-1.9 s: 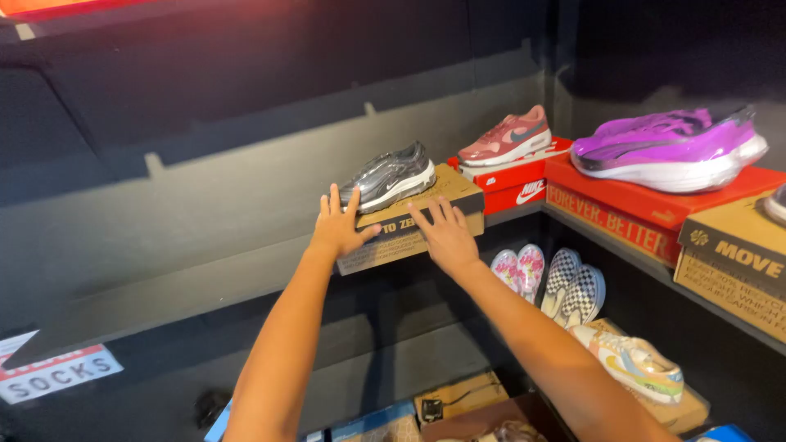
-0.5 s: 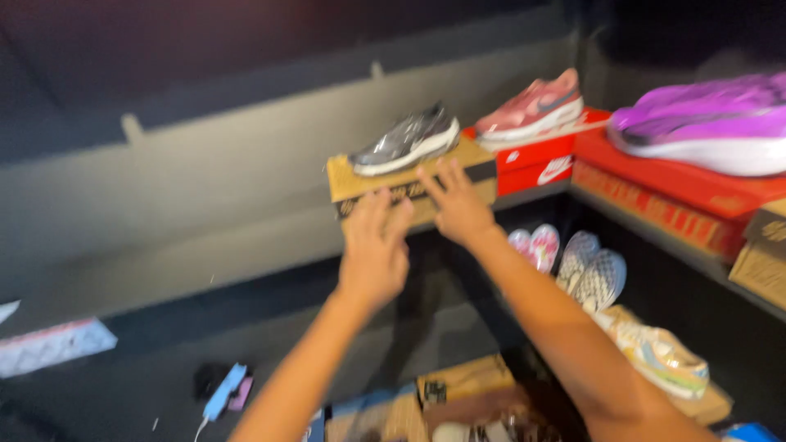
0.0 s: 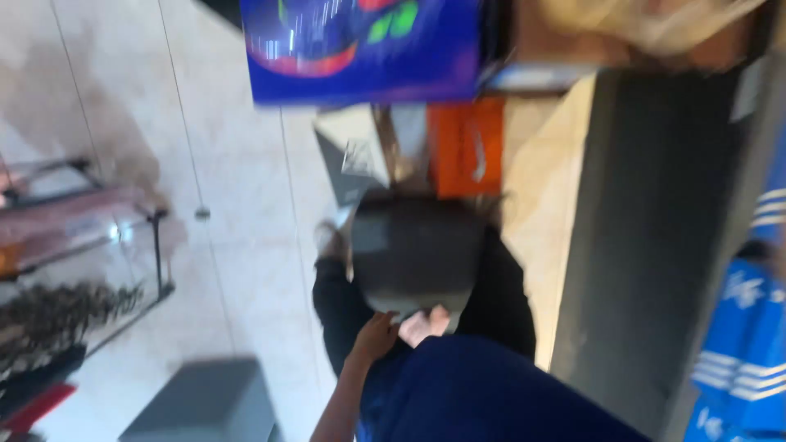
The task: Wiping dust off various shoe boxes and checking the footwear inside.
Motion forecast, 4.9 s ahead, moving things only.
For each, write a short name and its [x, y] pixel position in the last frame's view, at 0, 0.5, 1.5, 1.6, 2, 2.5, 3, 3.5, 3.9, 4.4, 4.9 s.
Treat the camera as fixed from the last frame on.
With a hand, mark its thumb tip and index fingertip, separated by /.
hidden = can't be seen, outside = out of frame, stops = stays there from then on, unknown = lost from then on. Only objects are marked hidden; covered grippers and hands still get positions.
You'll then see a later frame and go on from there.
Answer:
orange Nikecraft shoe box: [468, 147] [468, 147] [492, 200] [492, 205] [510, 236] [576, 335] [468, 418] outside stops
pink cloth: [424, 324] [421, 408] [422, 296] [424, 295] [428, 301] [373, 400] [376, 435] outside outside [454, 403] [469, 326]
left hand: [398, 321]/[401, 311] [396, 412]/[389, 398] [395, 297]/[392, 290] [396, 297]/[393, 291] [400, 303]/[402, 292] [360, 396]/[355, 398] outside/[379, 438] outside outside [403, 427]/[404, 427] outside
right hand: [517, 186]/[509, 154] [430, 413]/[438, 400] [518, 233]/[518, 238] [523, 235]/[517, 236] [554, 255]/[544, 248] [613, 354]/[603, 330] [499, 429]/[502, 402] outside outside [417, 396]/[422, 374] [449, 319]/[457, 292]

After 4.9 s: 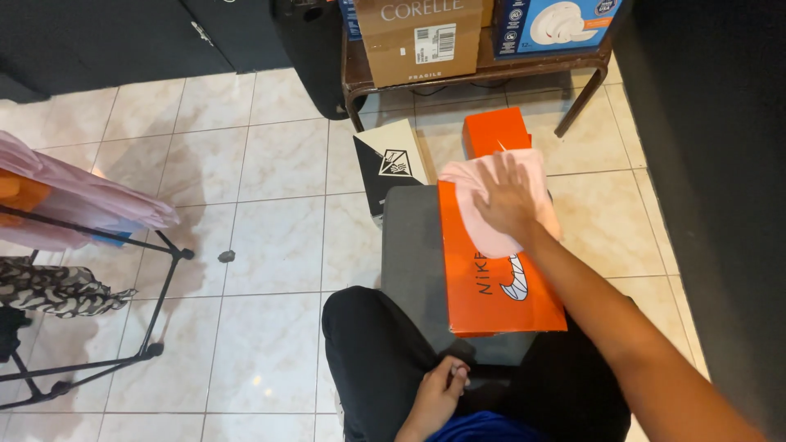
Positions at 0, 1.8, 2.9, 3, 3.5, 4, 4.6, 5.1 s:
pink cloth: [499, 200] [514, 213] [495, 198] [482, 196] [458, 232] [517, 293] [513, 218] [494, 304]
left hand: [464, 367]/[468, 374] [419, 335]/[425, 336] [455, 284]/[443, 268] [459, 279]/[446, 264] [424, 298]/[437, 306] [410, 320]/[424, 324] [420, 318]/[433, 328] [440, 328]/[449, 325]
right hand: [473, 193]/[476, 162] [493, 198]/[512, 168] [456, 173]/[473, 185] [441, 178]/[452, 186] [442, 298]/[460, 298] [488, 315]/[494, 301] [490, 207]/[499, 182] [455, 317]/[447, 281]

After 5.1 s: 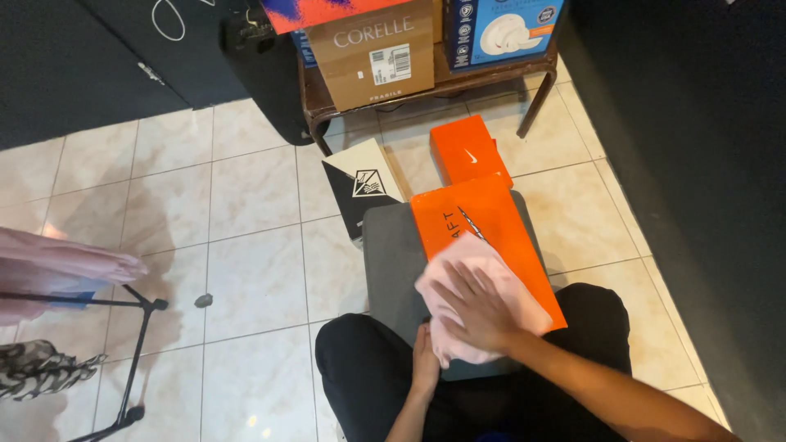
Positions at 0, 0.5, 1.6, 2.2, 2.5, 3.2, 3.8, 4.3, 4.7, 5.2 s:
orange Nikecraft shoe box: [481, 246] [481, 246] [479, 260] [479, 267] [448, 261] [464, 276] [474, 272] [476, 280] [467, 274] [457, 277]
pink cloth: [479, 298] [494, 250] [516, 305] [477, 199] [510, 248] [483, 224] [406, 293] [476, 371] [526, 265] [519, 365]
left hand: [429, 330]/[438, 326] [431, 327]/[428, 312] [451, 332]/[434, 305] [447, 344]/[449, 339] [396, 282]/[367, 273] [393, 265]/[367, 248] [317, 289]/[300, 272] [431, 258]/[417, 246] [421, 287]/[406, 283] [413, 300]/[405, 285]
right hand: [443, 316]/[431, 281] [493, 239]/[508, 208] [516, 296]/[527, 257] [450, 188]/[461, 175] [507, 236]/[515, 217] [446, 206]/[448, 209] [397, 358]/[391, 348] [491, 365]/[493, 370] [527, 204]/[516, 202] [519, 352]/[509, 341]

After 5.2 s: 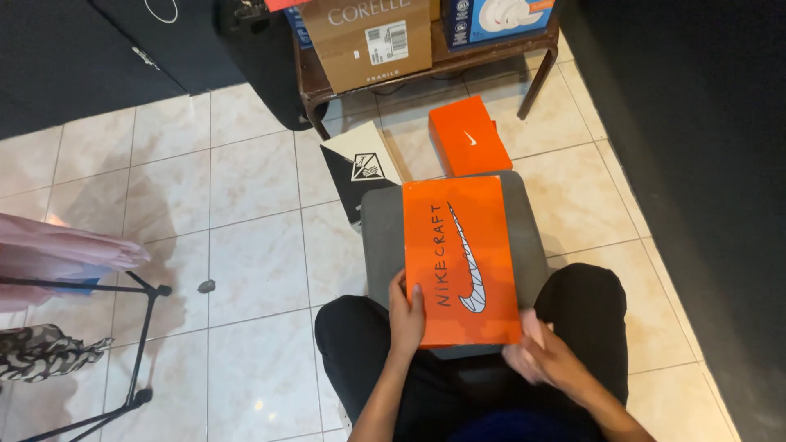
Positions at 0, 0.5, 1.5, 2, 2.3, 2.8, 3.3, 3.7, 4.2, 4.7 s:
pink cloth: [523, 347] [445, 314] [448, 300] [477, 211] [527, 289] [501, 214] [394, 241] [470, 298] [412, 249] [511, 263]
left hand: [416, 286]/[409, 271] [399, 324]/[386, 304] [407, 326]/[388, 312] [402, 306]/[372, 301] [389, 251]/[369, 235] [378, 242]/[365, 229] [357, 265]/[337, 238] [383, 279]/[369, 259] [377, 304]/[370, 279] [386, 299]/[382, 276]
right hand: [522, 335]/[513, 325] [447, 345]/[435, 306] [438, 317]/[421, 288] [468, 182]/[483, 177] [543, 265]/[552, 253] [478, 198]/[480, 202] [376, 261]/[374, 257] [465, 301]/[462, 276] [405, 239]/[399, 214] [503, 256]/[501, 225]

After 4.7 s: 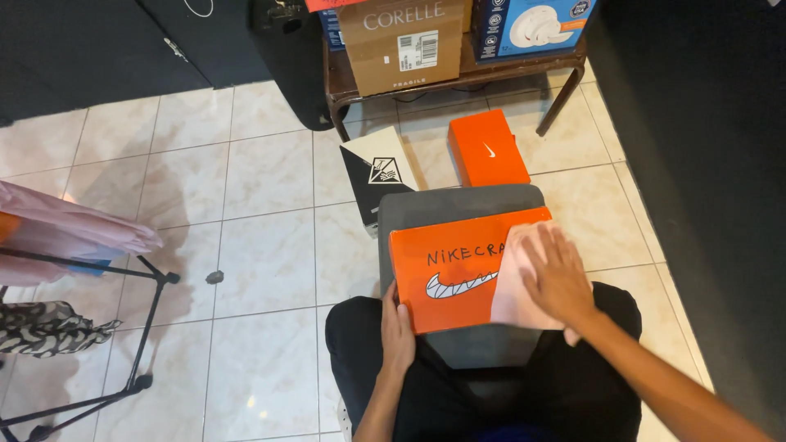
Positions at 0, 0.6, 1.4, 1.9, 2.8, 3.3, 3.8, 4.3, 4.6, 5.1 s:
orange Nikecraft shoe box: [476, 270] [490, 271] [476, 269] [474, 271] [491, 294] [443, 299] [435, 297] [438, 313] stops
pink cloth: [526, 277] [434, 299] [557, 289] [552, 240] [557, 369] [383, 323] [428, 325] [375, 350] [370, 232] [425, 384]
left hand: [400, 304]/[395, 281] [396, 307]/[391, 285] [404, 303]/[393, 280] [430, 263]/[416, 256] [453, 344]/[439, 317] [337, 334]/[330, 305] [327, 340]/[330, 311] [320, 355]/[341, 330] [328, 353]/[329, 326] [325, 357]/[322, 327]
right hand: [519, 270]/[518, 238] [410, 308]/[404, 279] [556, 254]/[563, 261] [559, 218]/[581, 231] [562, 352]/[561, 346] [361, 322]/[352, 324] [432, 331]/[424, 326] [357, 381]/[339, 358] [363, 232]/[358, 241] [416, 356]/[415, 358]

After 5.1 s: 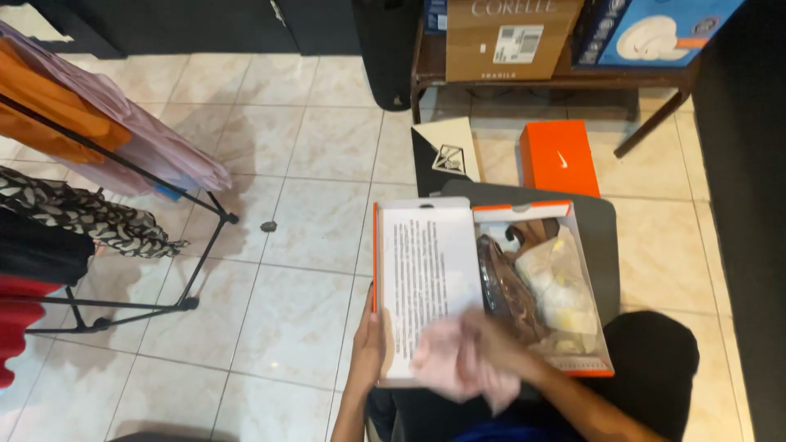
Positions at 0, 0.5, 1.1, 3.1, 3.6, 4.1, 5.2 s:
orange Nikecraft shoe box: [484, 292] [486, 289] [478, 297] hidden [473, 280] hidden [466, 284]
pink cloth: [461, 361] [448, 222] [432, 358] hidden [408, 325] [454, 317] [568, 354]
right hand: [456, 333]/[455, 334] [420, 239]/[425, 205] [436, 390]/[419, 382] unknown

